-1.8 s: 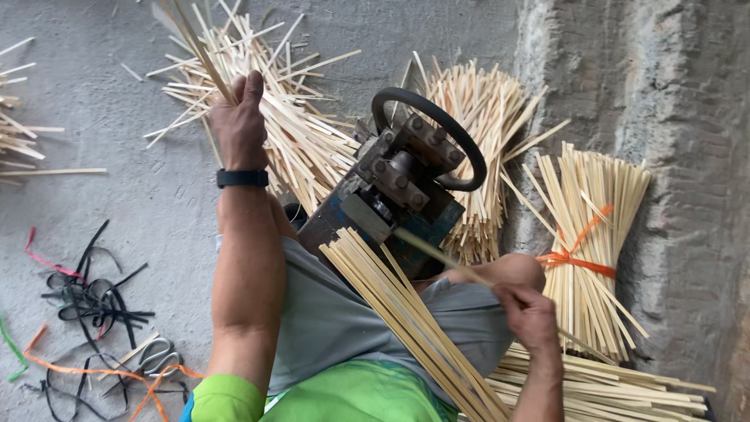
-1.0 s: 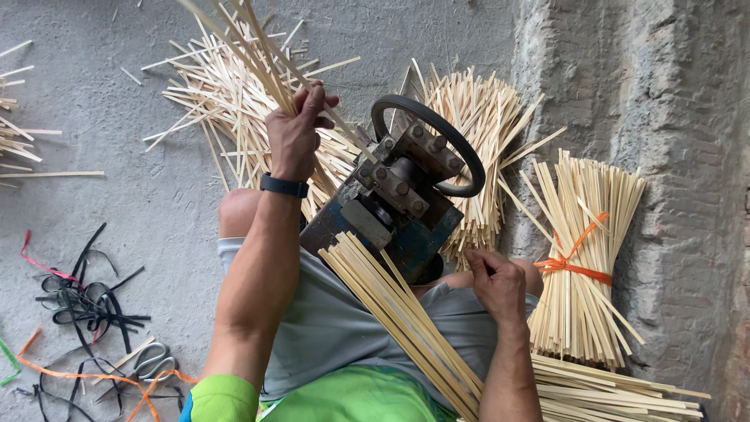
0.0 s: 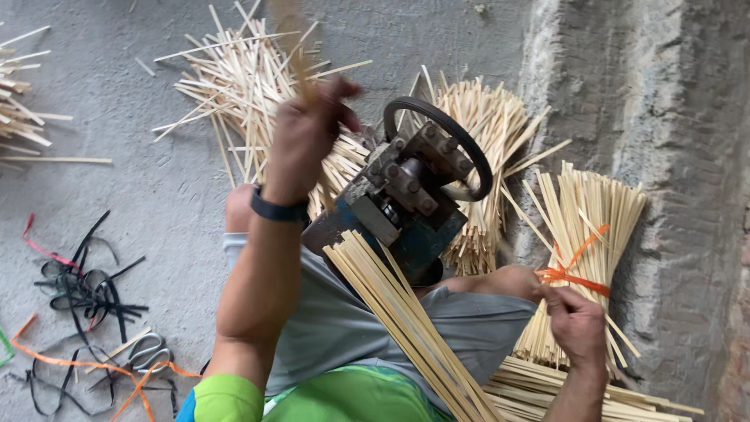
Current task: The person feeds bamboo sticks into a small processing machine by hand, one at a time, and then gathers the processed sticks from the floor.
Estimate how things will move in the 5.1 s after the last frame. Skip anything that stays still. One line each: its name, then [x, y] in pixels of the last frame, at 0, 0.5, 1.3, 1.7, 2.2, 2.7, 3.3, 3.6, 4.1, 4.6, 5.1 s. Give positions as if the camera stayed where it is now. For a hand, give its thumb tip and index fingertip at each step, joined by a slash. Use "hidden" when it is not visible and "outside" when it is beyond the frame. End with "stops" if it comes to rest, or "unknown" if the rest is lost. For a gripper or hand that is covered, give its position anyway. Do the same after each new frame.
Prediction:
bunch of thin bamboo strips: [300, 76] [319, 88] [259, 86] [297, 94] [304, 90] [523, 208] [396, 47] [308, 76] [311, 83] [265, 88] [302, 92]
single bamboo stick: [527, 270] [452, 227] hidden hidden hidden hidden hidden hidden hidden hidden hidden
single bamboo stick: hidden hidden [490, 309] [478, 257] [361, 136] [438, 213] [522, 298] [484, 257] [331, 101] hidden hidden
single bamboo stick: hidden hidden hidden hidden hidden hidden hidden hidden hidden [502, 281] [379, 161]
left hand: [334, 85]/[357, 97] [358, 117]/[360, 119] [277, 81]/[300, 87] [335, 100]/[342, 115] [346, 108]/[354, 109] [447, 216]/[439, 209] [375, 69]/[378, 56] [342, 96]/[338, 110] [343, 97]/[355, 109] [290, 76]/[306, 93] [348, 112]/[352, 111]
right hand: [544, 284]/[537, 285] [485, 258]/[486, 259] [477, 305]/[475, 301] [488, 265]/[488, 264] [469, 268]/[472, 265] [487, 267]/[516, 237] [499, 284]/[502, 286] [476, 253]/[480, 256] [424, 313]/[429, 306] [493, 281]/[499, 272] [467, 266]/[474, 255]

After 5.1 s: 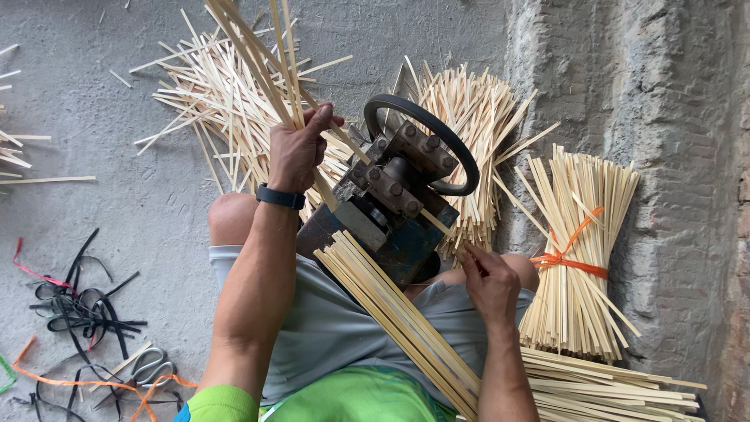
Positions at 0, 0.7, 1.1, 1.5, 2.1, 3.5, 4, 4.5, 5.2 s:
bunch of thin bamboo strips: [279, 94] [489, 268] [269, 68] [288, 92] [211, 82] [347, 54] [329, 58] [283, 81] [281, 90]
single bamboo stick: [363, 158] [467, 242] [522, 287] [424, 210] hidden hidden hidden hidden hidden
single bamboo stick: hidden hidden hidden hidden [483, 299] [416, 74] [499, 182] [487, 254] hidden
left hand: [328, 111]/[333, 109] [439, 245]/[435, 246] [322, 78]/[331, 75] [334, 109]/[336, 112] [248, 73]/[275, 78] [410, 71]/[426, 71] [372, 71]/[391, 74] [329, 103]/[329, 109] [321, 102]/[327, 112]
right hand: [460, 258]/[467, 246] [458, 259]/[465, 234] [491, 263]/[496, 267] [460, 239]/[460, 236] [457, 292]/[455, 286] [456, 243]/[468, 205] [529, 236]/[521, 236] [504, 272]/[509, 276] [470, 301]/[465, 294]

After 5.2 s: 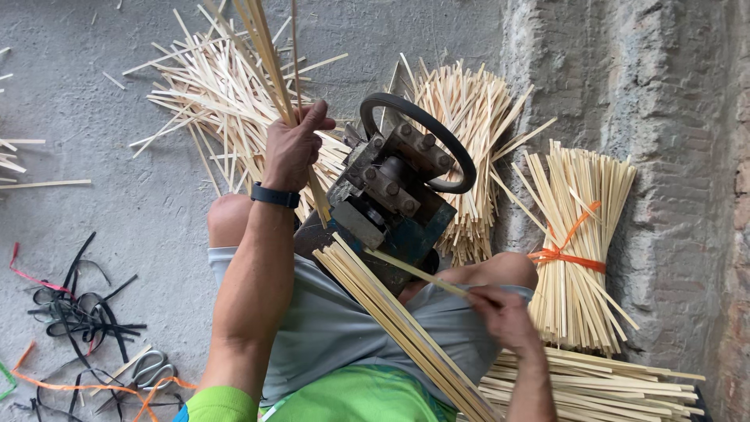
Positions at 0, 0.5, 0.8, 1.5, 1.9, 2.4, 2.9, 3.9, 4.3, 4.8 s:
bunch of thin bamboo strips: [279, 91] [289, 95] [273, 93] [430, 88] [317, 65] [255, 97] [308, 96] [285, 94] [243, 95] [205, 88]
single bamboo stick: [469, 295] [441, 223] [342, 135] [479, 93] [507, 205] [517, 283] [306, 100] hidden hidden hidden
single bamboo stick: hidden hidden hidden hidden hidden hidden hidden [430, 214] [285, 90] [264, 95]
left hand: [319, 104]/[325, 113] [337, 115]/[338, 118] [315, 101]/[324, 112] [468, 124]/[488, 114] [342, 86]/[364, 94] [289, 96]/[296, 103] [339, 112]/[348, 124] [330, 108]/[332, 111] [285, 88]/[294, 88] [240, 74]/[257, 81]
right hand: [470, 301]/[465, 294] [468, 244]/[470, 240] [465, 250]/[465, 250] [441, 221]/[467, 181] [533, 254]/[526, 251] [528, 292]/[534, 293] [422, 315]/[423, 305] [466, 249]/[470, 240] [406, 321]/[405, 312] [431, 313]/[430, 304]

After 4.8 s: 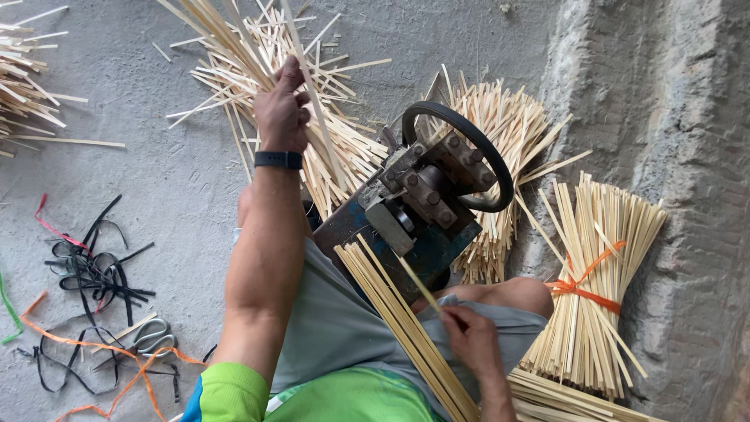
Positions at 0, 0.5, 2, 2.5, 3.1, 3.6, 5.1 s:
bunch of thin bamboo strips: [252, 68] [292, 78] [348, 83] [315, 77] [308, 79] [298, 79] [238, 68]
single bamboo stick: [451, 322] [519, 293] [517, 231] [503, 272] [336, 88] [320, 47] hidden
single bamboo stick: hidden hidden hidden hidden [419, 313] [524, 302] [293, 78]
single bamboo stick: hidden hidden hidden hidden hidden [453, 340] [519, 293]
left hand: [287, 59]/[301, 67] [329, 78]/[332, 79] [389, 100]/[406, 105] [359, 93]/[359, 98] [340, 79]/[350, 87] [323, 74]/[339, 81] [286, 74]/[287, 77]
right hand: [441, 319]/[441, 310] [508, 286]/[513, 276] [547, 280]/[535, 287] [517, 283]/[524, 292] [421, 323]/[421, 323] [512, 288]/[515, 280] [496, 264]/[498, 261]

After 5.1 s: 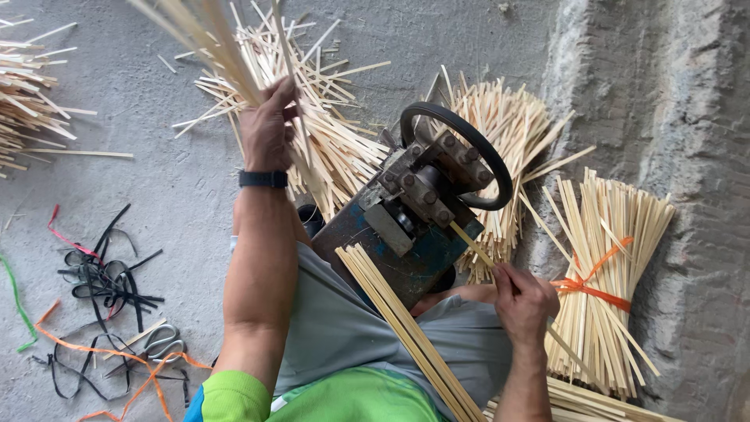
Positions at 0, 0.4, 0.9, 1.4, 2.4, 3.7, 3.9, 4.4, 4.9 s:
bunch of thin bamboo strips: [240, 80] [301, 97] [248, 85] [240, 80] [289, 93] [297, 91] [312, 92] [326, 98] [268, 77]
single bamboo stick: [521, 295] [381, 148] [297, 106] hidden hidden hidden hidden hidden hidden
single bamboo stick: hidden hidden hidden [499, 313] [331, 97] hidden hidden hidden hidden
single bamboo stick: hidden hidden hidden hidden hidden [525, 304] [519, 295] [490, 265] [323, 89]
left hand: [286, 85]/[288, 87] [344, 106]/[344, 107] [283, 76]/[304, 75] [282, 73]/[281, 75] [326, 89]/[334, 91] [334, 94]/[338, 97] [350, 104]/[352, 105] [366, 111]/[364, 110] [307, 59]/[314, 70]
right hand: [499, 267]/[501, 264] [480, 264]/[485, 261] [427, 331]/[428, 328] [485, 311]/[485, 302] [429, 327]/[431, 313] [513, 289]/[515, 281] [509, 284]/[513, 277] [489, 270]/[496, 263] [473, 280]/[480, 274]

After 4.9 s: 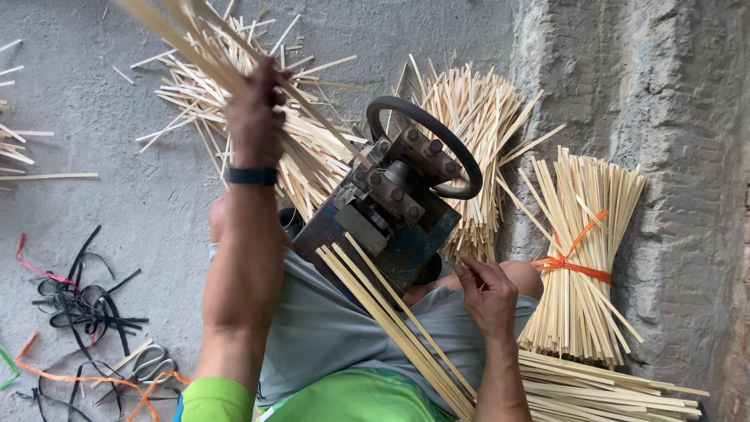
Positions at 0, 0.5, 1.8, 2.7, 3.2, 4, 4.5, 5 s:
bunch of thin bamboo strips: [229, 80] [467, 164] [290, 98] [253, 98] [265, 93] [238, 85] [253, 88] [282, 96]
single bamboo stick: [287, 88] [563, 126] [315, 91] hidden hidden hidden hidden hidden
single bamboo stick: hidden hidden hidden [375, 162] [300, 91] [272, 82] hidden hidden
single bamboo stick: hidden hidden hidden hidden hidden [477, 311] [514, 288] [423, 210]
left hand: [267, 59]/[276, 69] [457, 238]/[467, 233] [332, 98]/[341, 109] [280, 89]/[300, 99] [299, 87]/[312, 93] [259, 86]/[281, 90] [282, 86]/[288, 95] [319, 101]/[326, 110]
right hand: [457, 268]/[464, 261] [464, 233]/[465, 217] [426, 295]/[425, 286] [464, 244]/[468, 237] [411, 316]/[409, 306] [446, 297]/[447, 289] [496, 270]/[498, 265] [479, 252]/[483, 260]

